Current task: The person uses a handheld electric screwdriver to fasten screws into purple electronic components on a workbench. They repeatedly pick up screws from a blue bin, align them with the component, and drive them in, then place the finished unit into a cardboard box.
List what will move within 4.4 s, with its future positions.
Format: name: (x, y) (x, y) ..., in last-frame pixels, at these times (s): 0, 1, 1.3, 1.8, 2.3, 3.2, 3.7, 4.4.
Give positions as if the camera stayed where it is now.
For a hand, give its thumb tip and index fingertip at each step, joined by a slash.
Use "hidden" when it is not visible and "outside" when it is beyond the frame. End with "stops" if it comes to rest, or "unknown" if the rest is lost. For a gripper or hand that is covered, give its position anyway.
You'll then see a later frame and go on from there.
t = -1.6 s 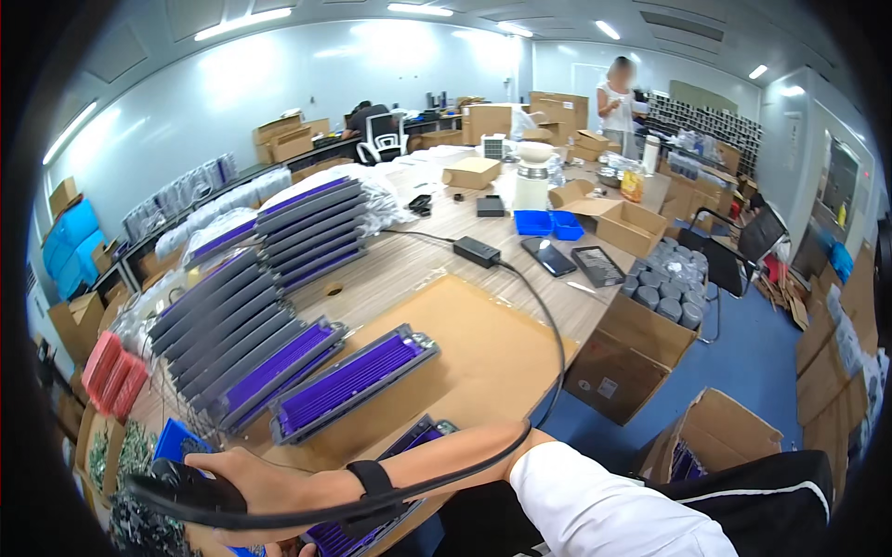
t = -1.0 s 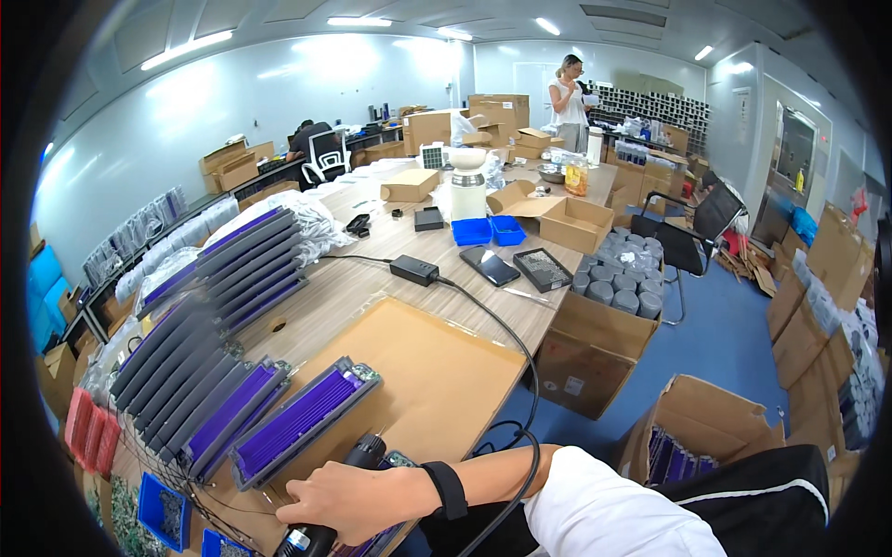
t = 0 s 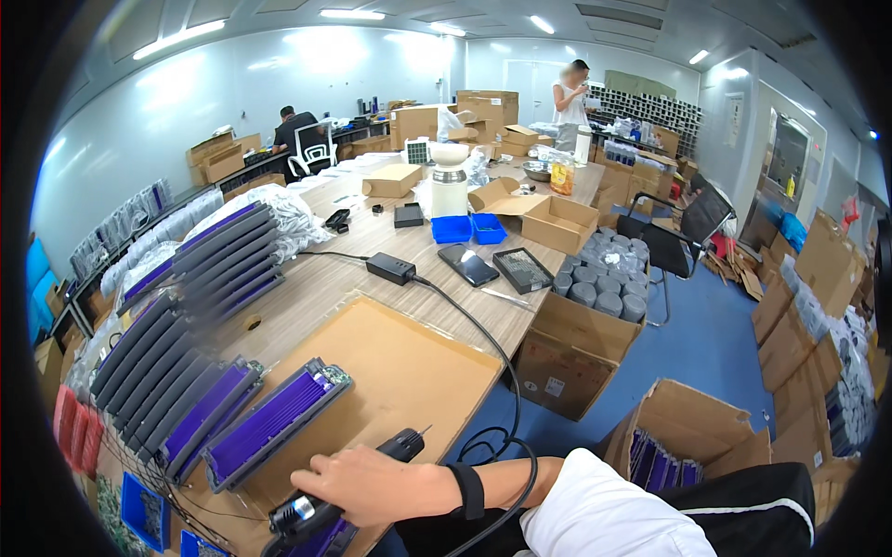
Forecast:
black corded electric screwdriver: (348, 482) (408, 426) (405, 419) (328, 404) (390, 444) (375, 475) (362, 501) (362, 501)
purple and grey grille housing: (323, 532) (165, 403) (200, 406) stops
purple and grey grille housing: (273, 421) (273, 421) (273, 421) (266, 426) (315, 472) (309, 511) (304, 510) (311, 505)
left hand: outside (103, 428)/(103, 422) (147, 424)/(149, 433) (156, 453)/(137, 437) (222, 515)/(204, 500) unknown
right hand: (346, 498)/(313, 480) (407, 437)/(382, 418) (406, 433)/(377, 411) (323, 404)/(303, 399) (384, 443)/(357, 438) (397, 484)/(350, 466) (379, 506)/(338, 491) (377, 509)/(341, 495)

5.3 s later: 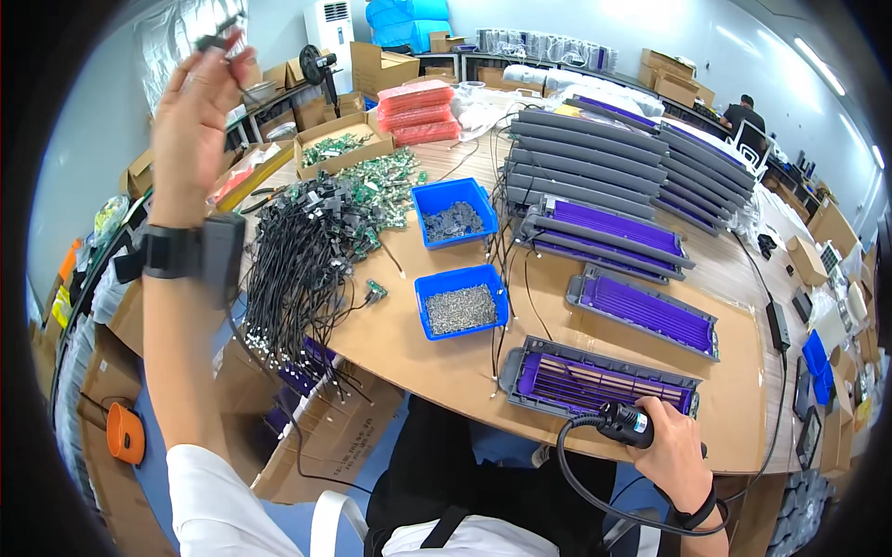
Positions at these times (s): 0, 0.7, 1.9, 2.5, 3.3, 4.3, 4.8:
black corded electric screwdriver: (641, 429) (678, 389) (550, 339) (554, 333) (554, 335) (538, 336) (538, 335)
purple and grey grille housing: (599, 384) (595, 386) (589, 391) (592, 388) (590, 390) (589, 398) (585, 400)
small circuit module with black wire: (220, 36) (451, 389) (514, 369) (529, 366) hidden (526, 368) (526, 367)
left hand: (229, 63)/(235, 48) (440, 392)/(454, 366) (519, 374)/(512, 366) (528, 378)/(533, 347) (530, 381)/(536, 355) (512, 428)/(534, 421) (467, 427)/(493, 419)
right hand: (638, 442)/(643, 406) (663, 412)/(674, 365) (557, 350)/(557, 323) (555, 352)/(556, 324) (559, 359)/(557, 325) (551, 361)/(547, 327) (550, 363)/(545, 327)

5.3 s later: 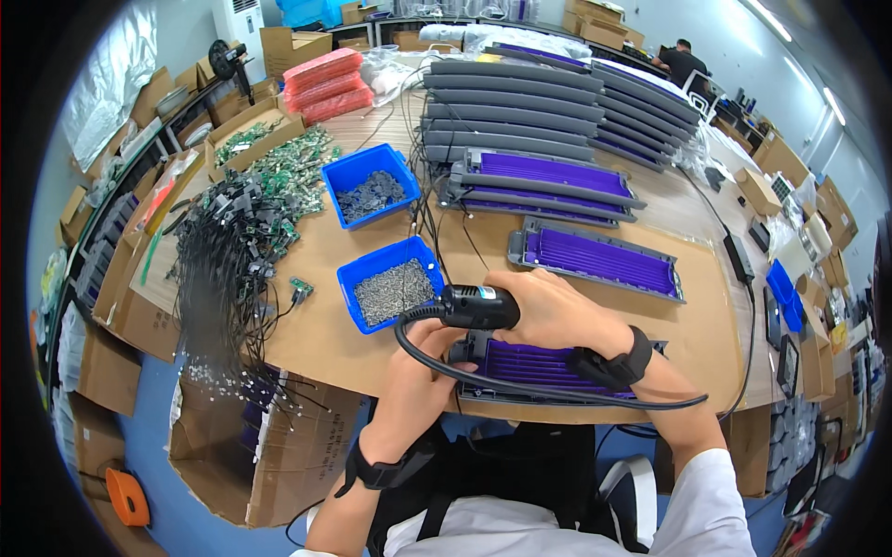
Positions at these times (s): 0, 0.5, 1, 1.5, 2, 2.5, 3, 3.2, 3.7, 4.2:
black corded electric screwdriver: (485, 308) (483, 315) (566, 202) (511, 224) (504, 230) (512, 221) (519, 219) (524, 216) (530, 214) (533, 212)
purple and grey grille housing: (551, 368) (549, 374) (546, 375) (534, 373) stops
left hand: (462, 365)/(464, 329) (473, 364)/(470, 329) (467, 364)/(464, 338) (464, 366)/(461, 341) (467, 368)/(463, 341) (467, 365)/(460, 333) (467, 367)/(445, 308) stops
right hand: (503, 333)/(493, 297) (496, 339)/(488, 302) (511, 205)/(532, 156) (452, 243)/(475, 191) (444, 251)/(466, 199) (469, 226)/(495, 176) (476, 222)/(504, 173) (488, 216)/(513, 167) (493, 216)/(515, 164) (502, 212)/(513, 165)

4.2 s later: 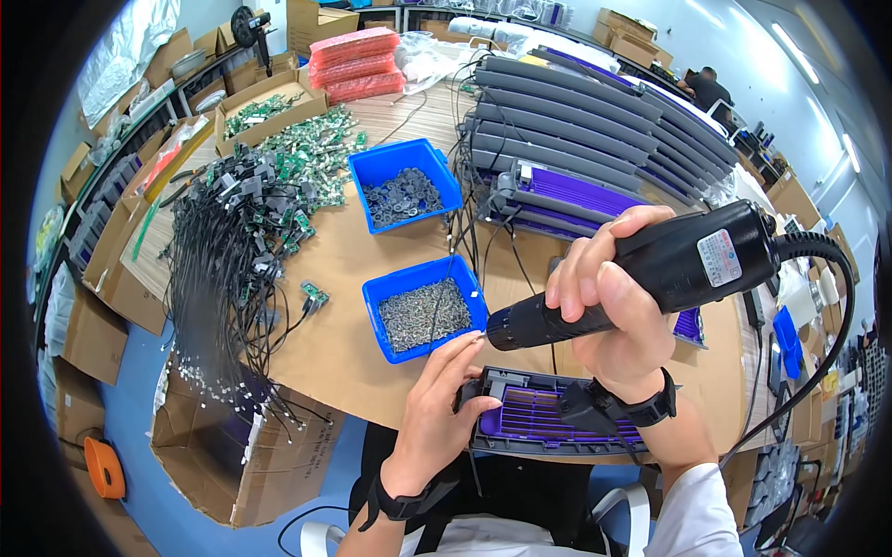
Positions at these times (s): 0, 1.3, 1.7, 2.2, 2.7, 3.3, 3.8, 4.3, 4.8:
black corded electric screwdriver: (637, 276) (635, 276) (639, 278) (693, 319) (660, 324) (645, 306) (641, 306) (594, 261) (563, 267)
left hand: (496, 401)/(483, 339) (494, 400)/(488, 351) (496, 401)/(492, 357) (494, 397)/(492, 369) (495, 395)/(491, 365) (495, 397)/(490, 366) (493, 394)/(492, 365) stops
right hand: (606, 271)/(617, 213) (561, 288)/(582, 225) (558, 289)/(583, 230) (594, 356)/(630, 276) (555, 361)/(592, 294) (542, 362)/(576, 292) (547, 349)/(579, 277) (513, 267)/(546, 216) (489, 270)/(522, 223)

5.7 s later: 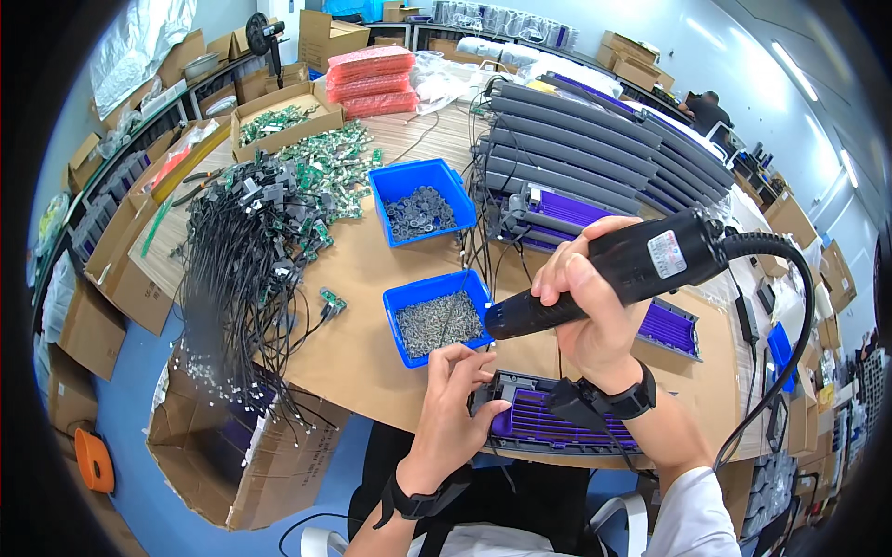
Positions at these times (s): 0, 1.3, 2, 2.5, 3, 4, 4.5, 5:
black corded electric screwdriver: (610, 274) (626, 289) (645, 309) (625, 323) (613, 328) (687, 309) (782, 389) (754, 414)
purple and grey grille housing: (574, 418) (569, 418) (567, 418) (564, 420) (562, 419) (576, 416) (594, 440) (604, 451)
left hand: (502, 405)/(493, 356) (502, 404)/(492, 348) (504, 403)/(496, 374) (505, 399)/(496, 372) (504, 400)/(495, 372) (511, 401)/(497, 361) (504, 430)/(504, 404) (502, 452)/(506, 443)
right hand: (565, 266)/(591, 220) (577, 285)/(602, 234) (573, 323)/(598, 262) (527, 355)/(563, 290) (511, 369)/(534, 307) (594, 350)/(616, 290) (772, 373)/(793, 351) (754, 398)/(769, 380)

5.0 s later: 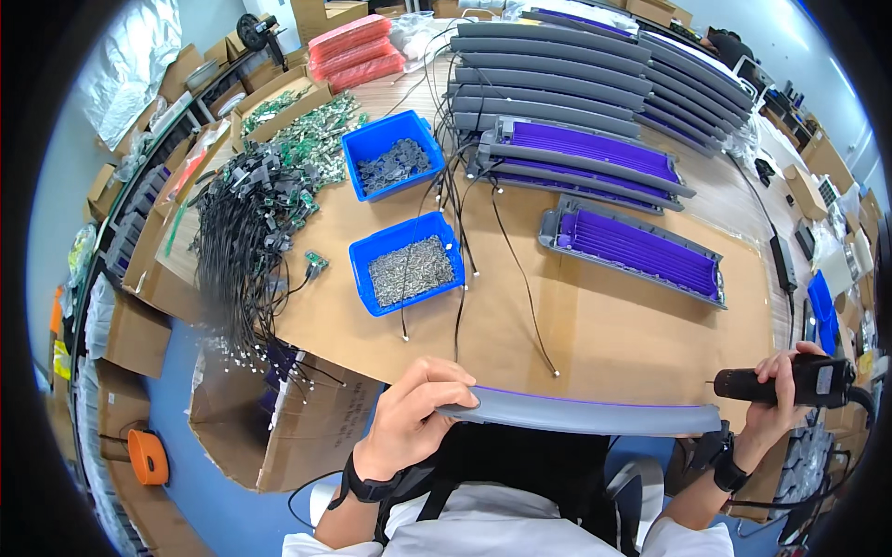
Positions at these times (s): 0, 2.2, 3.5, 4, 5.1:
black corded electric screwdriver: (783, 382) (764, 376) (672, 367) (693, 408) (758, 397)
purple and grey grille housing: (578, 414) (494, 93) (592, 128) stops
purple and grey grille housing: (637, 252) (637, 252) (598, 293) (609, 324) (614, 355)
left hand: (473, 406)/(468, 396) (418, 50)/(414, 45) (518, 331)/(546, 303) (339, 269)/(335, 259) unknown
right hand: (784, 361)/(803, 339) (749, 386)/(781, 350) (672, 373)/(667, 347) (691, 412)/(684, 392) (692, 389)/(732, 327)

